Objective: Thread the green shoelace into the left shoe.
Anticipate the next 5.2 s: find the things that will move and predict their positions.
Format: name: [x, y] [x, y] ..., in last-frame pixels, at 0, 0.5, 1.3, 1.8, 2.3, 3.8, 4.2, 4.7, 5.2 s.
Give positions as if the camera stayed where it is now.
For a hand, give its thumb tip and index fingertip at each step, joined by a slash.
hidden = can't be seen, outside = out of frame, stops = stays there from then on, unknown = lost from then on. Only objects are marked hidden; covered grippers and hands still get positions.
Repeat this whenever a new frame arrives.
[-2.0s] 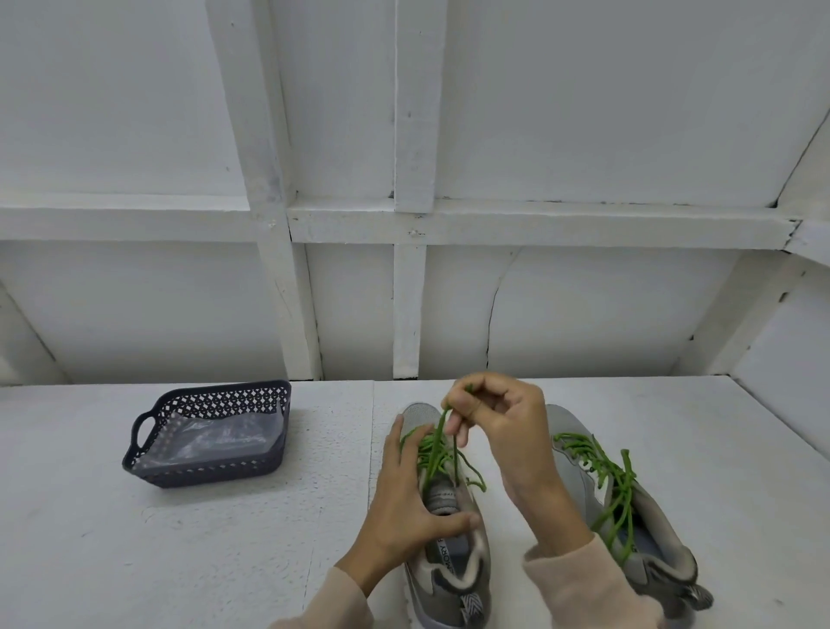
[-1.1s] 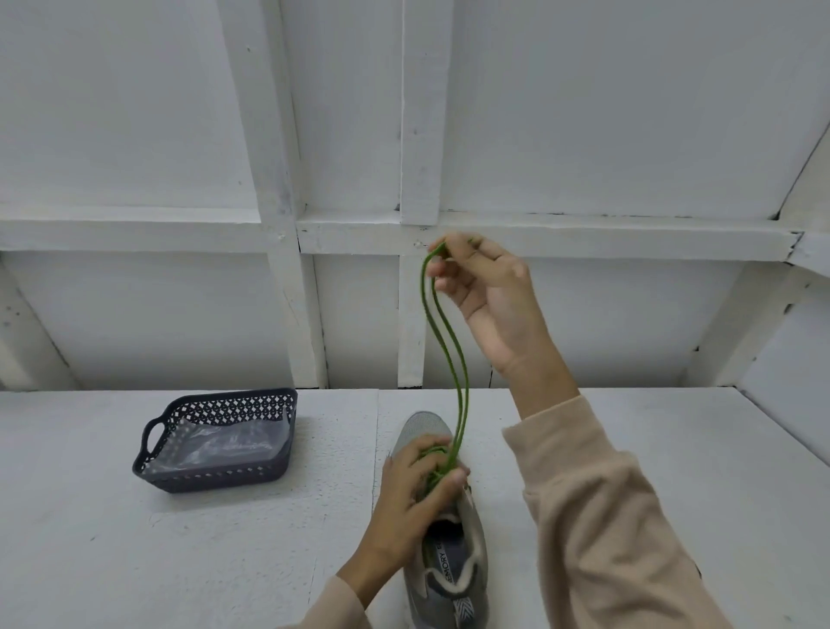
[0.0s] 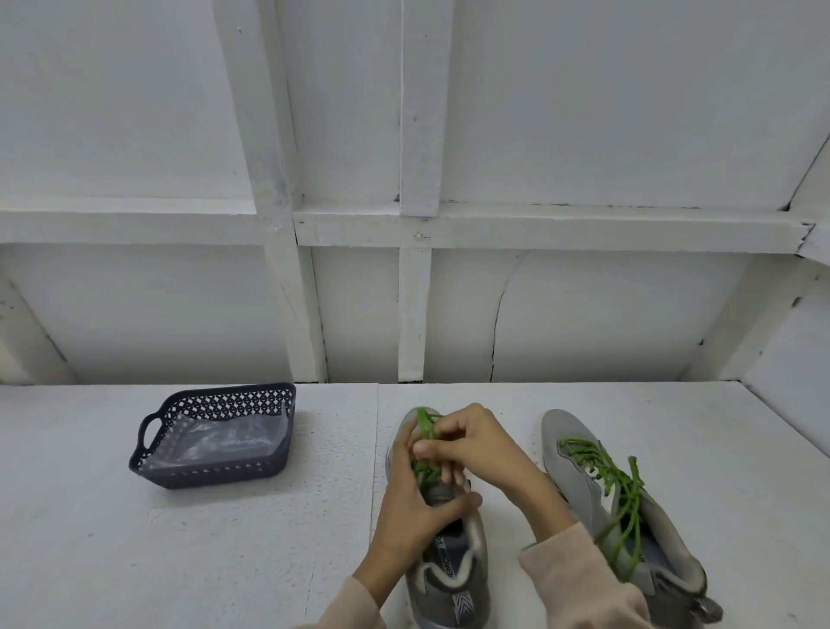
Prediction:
green shoelace: [427, 457] [443, 446] [432, 463] [434, 463] [434, 465] [439, 472] [436, 467] stops
left hand: [481, 500]/[423, 416] [453, 490]/[413, 432] [411, 442]/[411, 446] [405, 440]/[403, 449] [415, 454]/[413, 458] [428, 451]/[418, 454] [408, 458]/[397, 476] [414, 456]/[403, 466] [407, 452]/[399, 467]
right hand: [414, 448]/[427, 460] [481, 383]/[476, 388] [442, 437]/[438, 440] [449, 443]/[448, 444] [438, 446]/[439, 450] [428, 456]/[437, 457] [447, 447]/[458, 458] [443, 449]/[452, 459] [450, 452]/[457, 463]

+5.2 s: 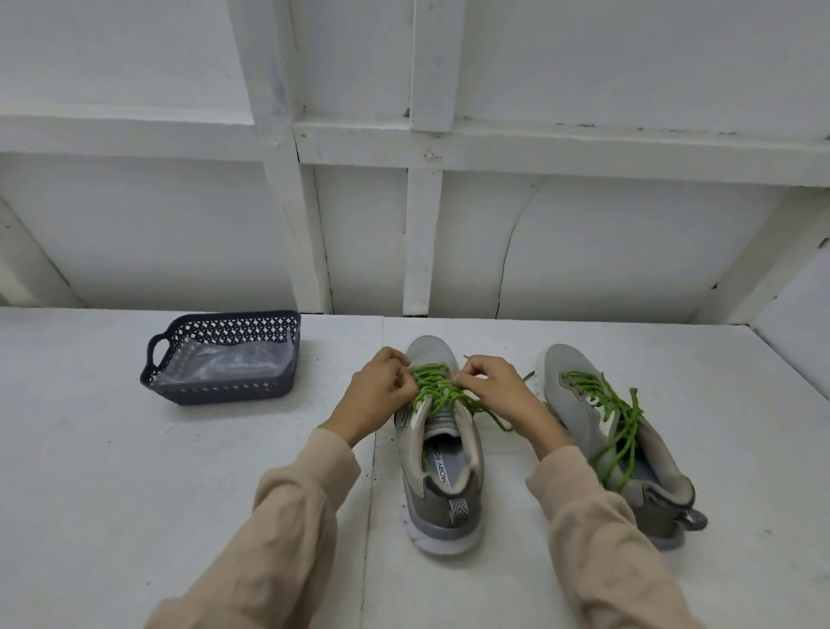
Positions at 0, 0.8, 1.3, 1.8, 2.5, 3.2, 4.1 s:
left hand: [411, 378]/[403, 392] [431, 387]/[425, 388] [415, 392]/[409, 402] [434, 385]/[424, 389] [414, 380]/[410, 386] [427, 387]/[419, 398] [412, 379]/[412, 391]

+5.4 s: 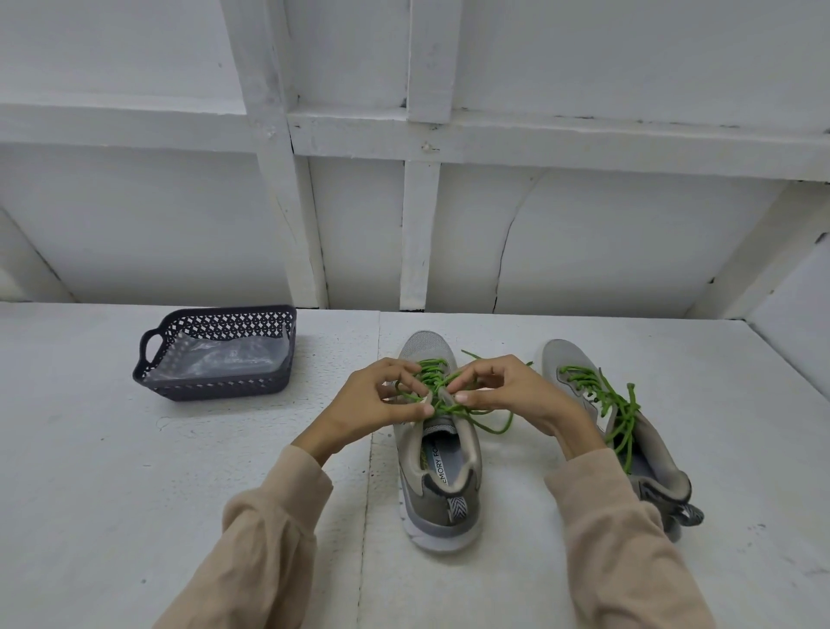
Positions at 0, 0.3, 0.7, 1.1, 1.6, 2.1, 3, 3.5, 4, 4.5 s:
left hand: [433, 410]/[426, 394] [428, 396]/[422, 395] [420, 397]/[420, 398] [420, 395]/[418, 400] [412, 378]/[413, 380] [409, 383]/[410, 386] [416, 399]/[411, 406] [412, 397]/[409, 403] [420, 391]/[411, 397] [403, 392]/[392, 404]
right hand: [455, 400]/[450, 392] [454, 395]/[451, 393] [455, 390]/[458, 397] [457, 393]/[454, 394] [454, 379]/[452, 374] [455, 380]/[456, 386] [465, 406]/[468, 420] [461, 401]/[460, 401] [458, 392]/[461, 403] [479, 392]/[476, 398]

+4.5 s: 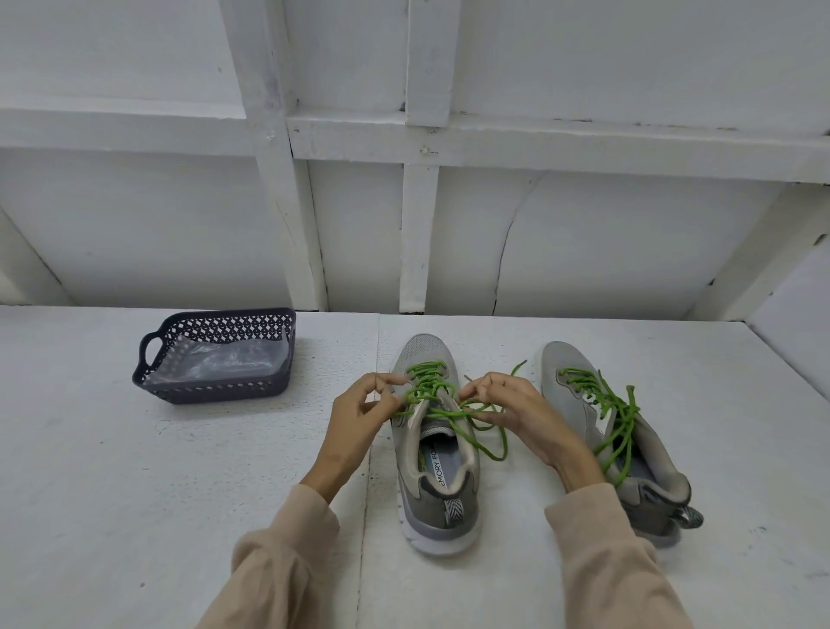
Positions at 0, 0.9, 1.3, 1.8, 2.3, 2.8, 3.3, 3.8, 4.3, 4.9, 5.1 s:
left hand: [402, 394]/[391, 406] [409, 396]/[403, 396] [411, 387]/[408, 394] [393, 387]/[410, 387] [390, 392]/[404, 398] [389, 391]/[408, 392] [390, 390]/[405, 396] [390, 389]/[406, 395] [400, 390]/[405, 404] [398, 393]/[400, 398] [426, 412]/[423, 395]
right hand: [478, 394]/[475, 400] [463, 398]/[463, 404] [462, 394]/[460, 405] [457, 399]/[464, 402] [463, 422]/[472, 417] [484, 411]/[497, 402] [447, 448]/[460, 428] [466, 404]/[476, 400] [457, 413]/[466, 416] [467, 412]/[477, 406] [450, 447]/[462, 432]

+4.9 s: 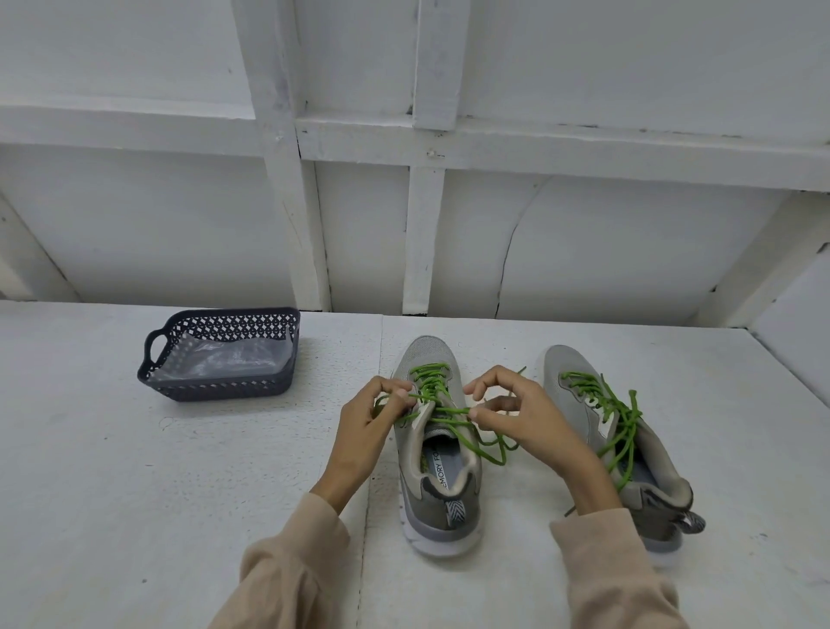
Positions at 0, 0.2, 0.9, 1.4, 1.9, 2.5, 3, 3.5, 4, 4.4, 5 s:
green shoelace: [437, 399] [438, 397] [440, 395] [439, 401] [432, 390] [440, 378] [445, 360] [447, 359] [444, 335] [438, 349] [441, 364]
left hand: [401, 394]/[403, 399] [429, 413]/[427, 396] [438, 429]/[428, 394] [463, 445]/[453, 394] [474, 437]/[466, 389] [481, 438]/[459, 383] [479, 439]/[456, 386] [478, 438]/[458, 387] [451, 373]/[451, 371] [455, 308]/[453, 320] [423, 280]/[454, 299]
right hand: [470, 414]/[480, 408] [453, 449]/[465, 434] [455, 430]/[464, 411] [453, 427]/[461, 429] [434, 389]/[443, 401] [419, 301]/[423, 326] [431, 244]/[444, 263] [439, 232]/[442, 248] [438, 238]/[450, 247] [430, 256]/[440, 256] [469, 302]/[462, 278]

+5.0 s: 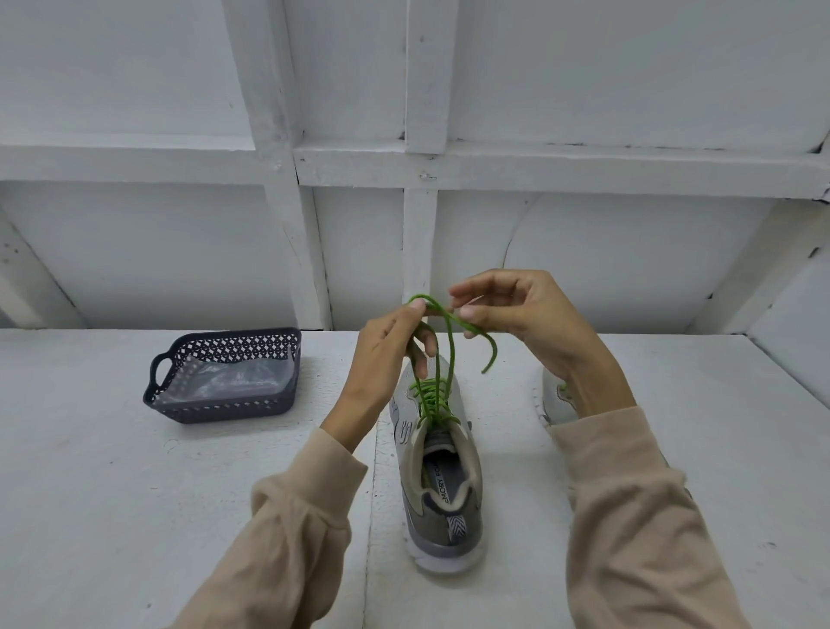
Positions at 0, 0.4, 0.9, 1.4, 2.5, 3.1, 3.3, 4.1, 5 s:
green shoelace: [437, 379] [438, 382] [438, 393] [438, 388] [433, 387] [434, 401] stops
left hand: [417, 298]/[448, 315] [423, 305]/[447, 330] [441, 323]/[441, 355] [440, 320]/[448, 345] [305, 339]/[333, 354] [374, 396]/[390, 402] [386, 386]/[400, 392] [389, 416]/[391, 419] [380, 356]/[406, 365]
right hand: [462, 318]/[454, 295] [450, 346]/[448, 322] [436, 360]/[423, 345] [435, 344]/[444, 333] [535, 349]/[543, 343] [477, 412]/[473, 394] [456, 412]/[445, 401] [491, 415]/[492, 424] [483, 358]/[470, 369]

